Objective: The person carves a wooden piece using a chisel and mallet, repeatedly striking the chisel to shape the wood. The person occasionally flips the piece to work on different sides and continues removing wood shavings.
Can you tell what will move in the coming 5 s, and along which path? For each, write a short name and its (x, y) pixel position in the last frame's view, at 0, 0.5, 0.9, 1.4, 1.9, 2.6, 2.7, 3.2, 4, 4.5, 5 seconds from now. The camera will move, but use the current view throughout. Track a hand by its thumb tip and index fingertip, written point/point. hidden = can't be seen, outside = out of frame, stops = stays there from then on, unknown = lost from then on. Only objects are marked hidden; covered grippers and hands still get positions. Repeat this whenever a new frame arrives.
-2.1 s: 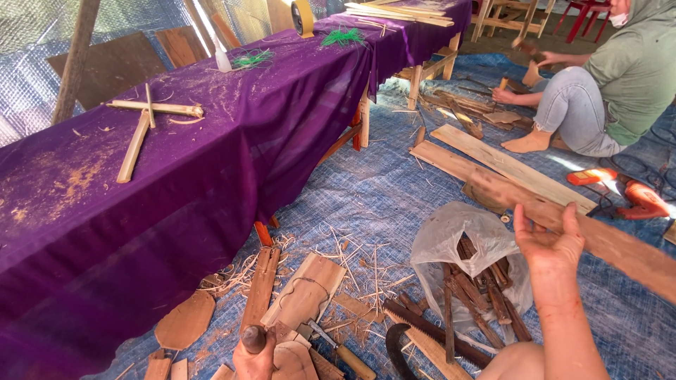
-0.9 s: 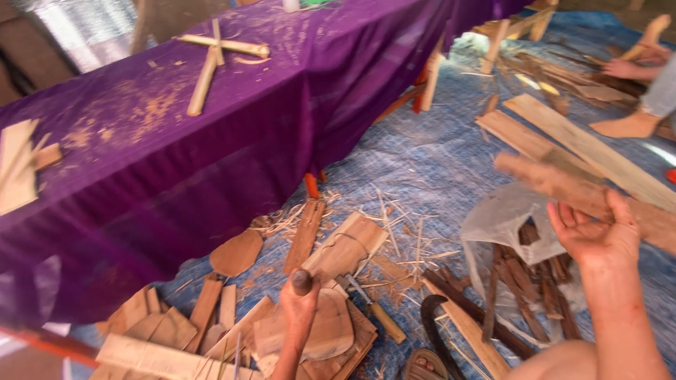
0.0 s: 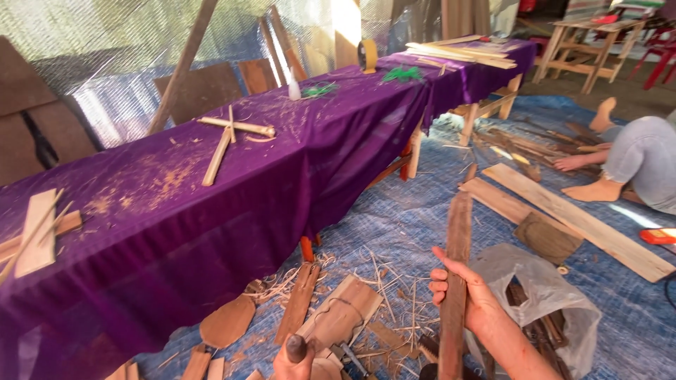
rough wooden stick mallet: (454, 296) (382, 327) (336, 336) (332, 338) (335, 339) (330, 329) (327, 338) (321, 332) (328, 346) (323, 335) (325, 333)
left hand: (313, 342)/(303, 348) (316, 342)/(306, 344) (316, 340)/(310, 347) (318, 338)/(314, 336) (317, 344)/(313, 345) (317, 344)/(311, 350) (320, 344)/(307, 358) (321, 347)/(313, 349) stops
right hand: (445, 261)/(434, 247) (381, 353)/(379, 316) (338, 362)/(335, 325) (335, 362)/(334, 329) (339, 362)/(343, 335) (335, 359)/(339, 323) (336, 366)/(338, 336) (325, 361)/(329, 333) (329, 360)/(332, 342) (332, 362)/(333, 341) (331, 362)/(335, 333)

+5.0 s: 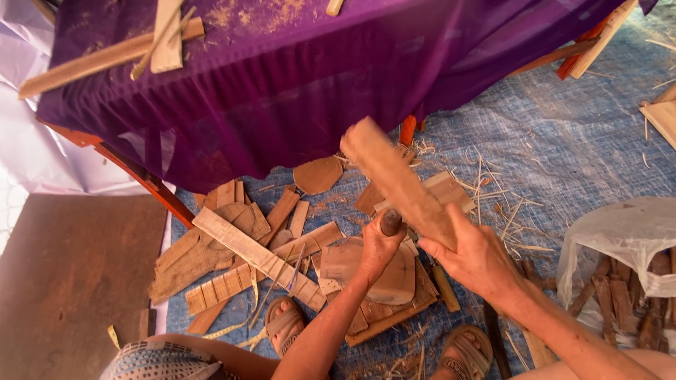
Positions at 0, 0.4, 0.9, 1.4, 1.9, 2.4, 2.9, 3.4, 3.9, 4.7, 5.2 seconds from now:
rough wooden stick mallet: (431, 216) (465, 212) (489, 218) (483, 244) (480, 275) (457, 265) stops
chisel with dark wooden handle: (389, 224) (382, 219) (360, 210) (347, 227) (325, 245) (329, 243) (330, 248) (215, 151) (136, 200) (102, 204) (99, 212)
violin-shaped wooden piece: (370, 270) (370, 270) (366, 259) (371, 259) (370, 260) (372, 262) (368, 267) (266, 155) (197, 200) (164, 199) (157, 199)
small wooden house model: (389, 301) (389, 301) (389, 301) (389, 301) (389, 301) (389, 301) (389, 301) (389, 301) (358, 277) (344, 257) (299, 190)
left hand: (406, 227)/(397, 224) (401, 218)/(392, 221) (378, 207)/(370, 214) (357, 236)/(351, 229) (337, 252)/(329, 247) (341, 250)/(337, 240) (345, 252)/(337, 239) (224, 152)/(219, 147) (154, 190)/(143, 190) (128, 198)/(115, 196) (127, 205)/(111, 199)
right hand: (425, 244)/(437, 220) (444, 231)/(454, 217) (464, 213)/(476, 215) (461, 231)/(472, 232) (471, 278)/(481, 268) (404, 249)/(409, 229) (375, 261)/(390, 233) (396, 300)/(405, 319) (392, 282)/(392, 300) (390, 270)/(388, 282) (365, 216)/(339, 230)

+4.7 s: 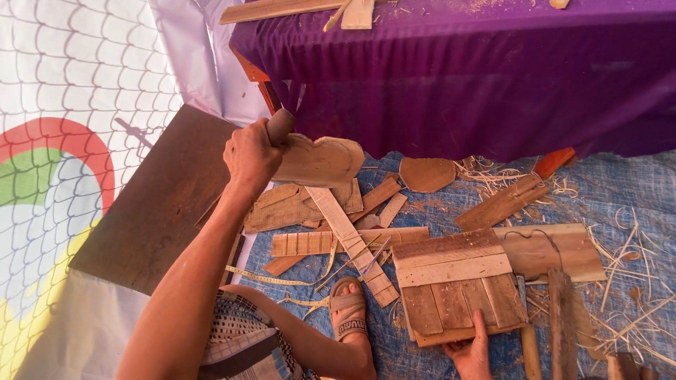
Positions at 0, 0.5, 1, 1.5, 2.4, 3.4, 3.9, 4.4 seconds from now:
chisel with dark wooden handle: (259, 146) (252, 150) (244, 151) (255, 147) (268, 145) (347, 143) (377, 178) (426, 189)
violin-shaped wooden piece: (317, 163) (308, 162) (303, 154) (314, 146) (324, 152) (403, 172) (472, 199) (473, 249)
small wooden house model: (457, 285) (450, 211) (412, 164) stops
pale notched wooden strip: (351, 241) (351, 241) (351, 241) (339, 212) (348, 234) (361, 247) stops
left hand: (279, 147)/(270, 141) (275, 153)/(264, 142) (269, 153)/(255, 143) (279, 143)/(266, 138) (286, 145)/(276, 136) (361, 150)/(355, 139) (428, 175)/(409, 164) (439, 209)/(435, 186)
right hand: (478, 308)/(466, 318) (475, 243)/(435, 244) (379, 200)/(381, 191) (365, 266)/(371, 234) (399, 298)/(406, 285) unknown

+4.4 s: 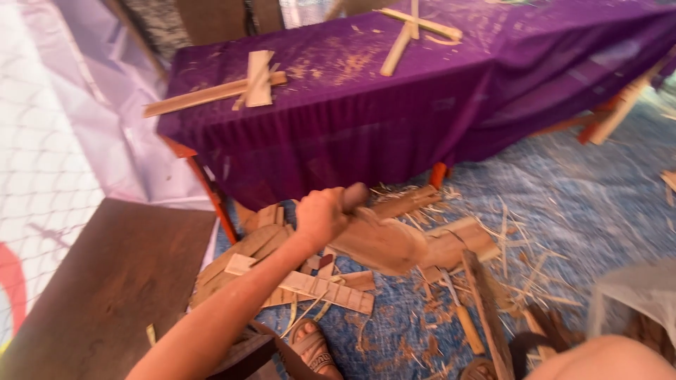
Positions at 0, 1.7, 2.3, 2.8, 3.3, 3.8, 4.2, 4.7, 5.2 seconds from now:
chisel with dark wooden handle: (333, 206) (304, 298) (248, 284) (249, 291) (170, 268) (298, 316) (342, 297) (392, 331) (326, 295)
violin-shaped wooden piece: (378, 241) hidden hidden (474, 226) (487, 214) (531, 220) (534, 230) (508, 232) (488, 246)
pale notched wooden strip: (304, 284) (293, 291) (256, 227) (246, 240) stops
tan notched wooden strip: (306, 290) (293, 293) (265, 233) (267, 240) stops
long brown wooden slat: (287, 261) (287, 261) (287, 262) (281, 261) (200, 272) (339, 297) (379, 286) (376, 294) (376, 294)
yellow measuring tape: (293, 311) (293, 311) (276, 288) (275, 293) (263, 309) (359, 311) (375, 308) (365, 322) (368, 324)
left hand: (346, 218)/(340, 203) (305, 296)/(312, 281) (266, 273)/(263, 267) (267, 277)/(263, 288) (201, 266)/(214, 264) (314, 312)/(320, 297) (353, 295)/(360, 284) (402, 330)/(406, 324) (341, 294)/(353, 284)

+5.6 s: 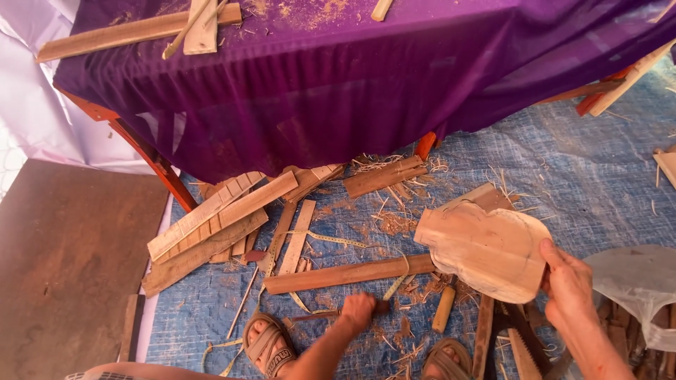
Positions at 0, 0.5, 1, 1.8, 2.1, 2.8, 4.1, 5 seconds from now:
rough wooden stick mallet: (484, 332) (484, 332) (484, 332) (484, 332) (484, 332) (484, 332) (488, 291) (488, 291)
chisel with dark wooden handle: (354, 310) (97, 247) outside (347, 240) (355, 238) (359, 241) (368, 239) (366, 239)
violin-shaped wooden piece: (486, 251) (438, 249) (368, 272) stops
yellow measuring tape: (391, 287) (193, 242) (147, 288) stops
left hand: (364, 315)/(366, 311) (139, 249)/(132, 251) (15, 281)/(7, 255) (367, 243)/(359, 237) (371, 241)/(367, 236) (374, 247)/(371, 241) (380, 244)/(373, 246) (379, 243)/(372, 245)
right hand: (543, 242)/(540, 244) (478, 224)/(469, 227) (398, 252)/(392, 254) (415, 275)/(413, 271) (422, 279)/(417, 274) (414, 276)/(409, 273) (478, 309)/(483, 300) (481, 313)/(488, 307)

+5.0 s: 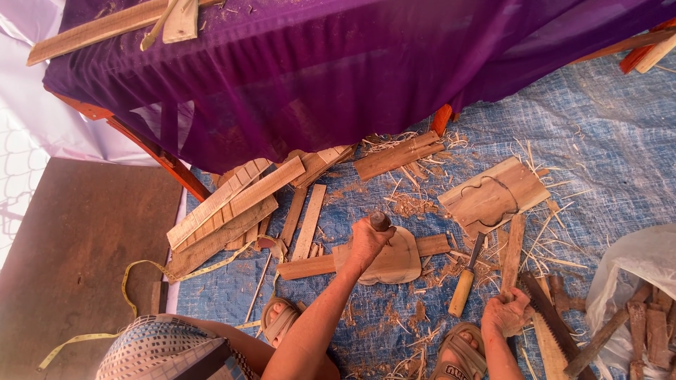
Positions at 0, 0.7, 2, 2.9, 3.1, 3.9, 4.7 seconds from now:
rough wooden stick mallet: (510, 280) (511, 277) (409, 226) (423, 215) (425, 218) (428, 209) (431, 211)
chisel with dark wooden handle: (378, 225) (380, 224) (395, 223) (400, 223) (398, 222) (398, 226) (398, 228)
left hand: (392, 229)/(384, 232) (392, 229)/(384, 236) (404, 228)/(399, 229) (405, 230)/(402, 232) (406, 227)/(404, 227) (405, 232)/(402, 233) (403, 232)/(401, 233)
right hand: (504, 298)/(512, 292) (488, 297)/(518, 301) (424, 239)/(436, 236) (436, 238)/(451, 231) (435, 240)/(447, 240) (438, 235)/(452, 231) (430, 237)/(449, 227)

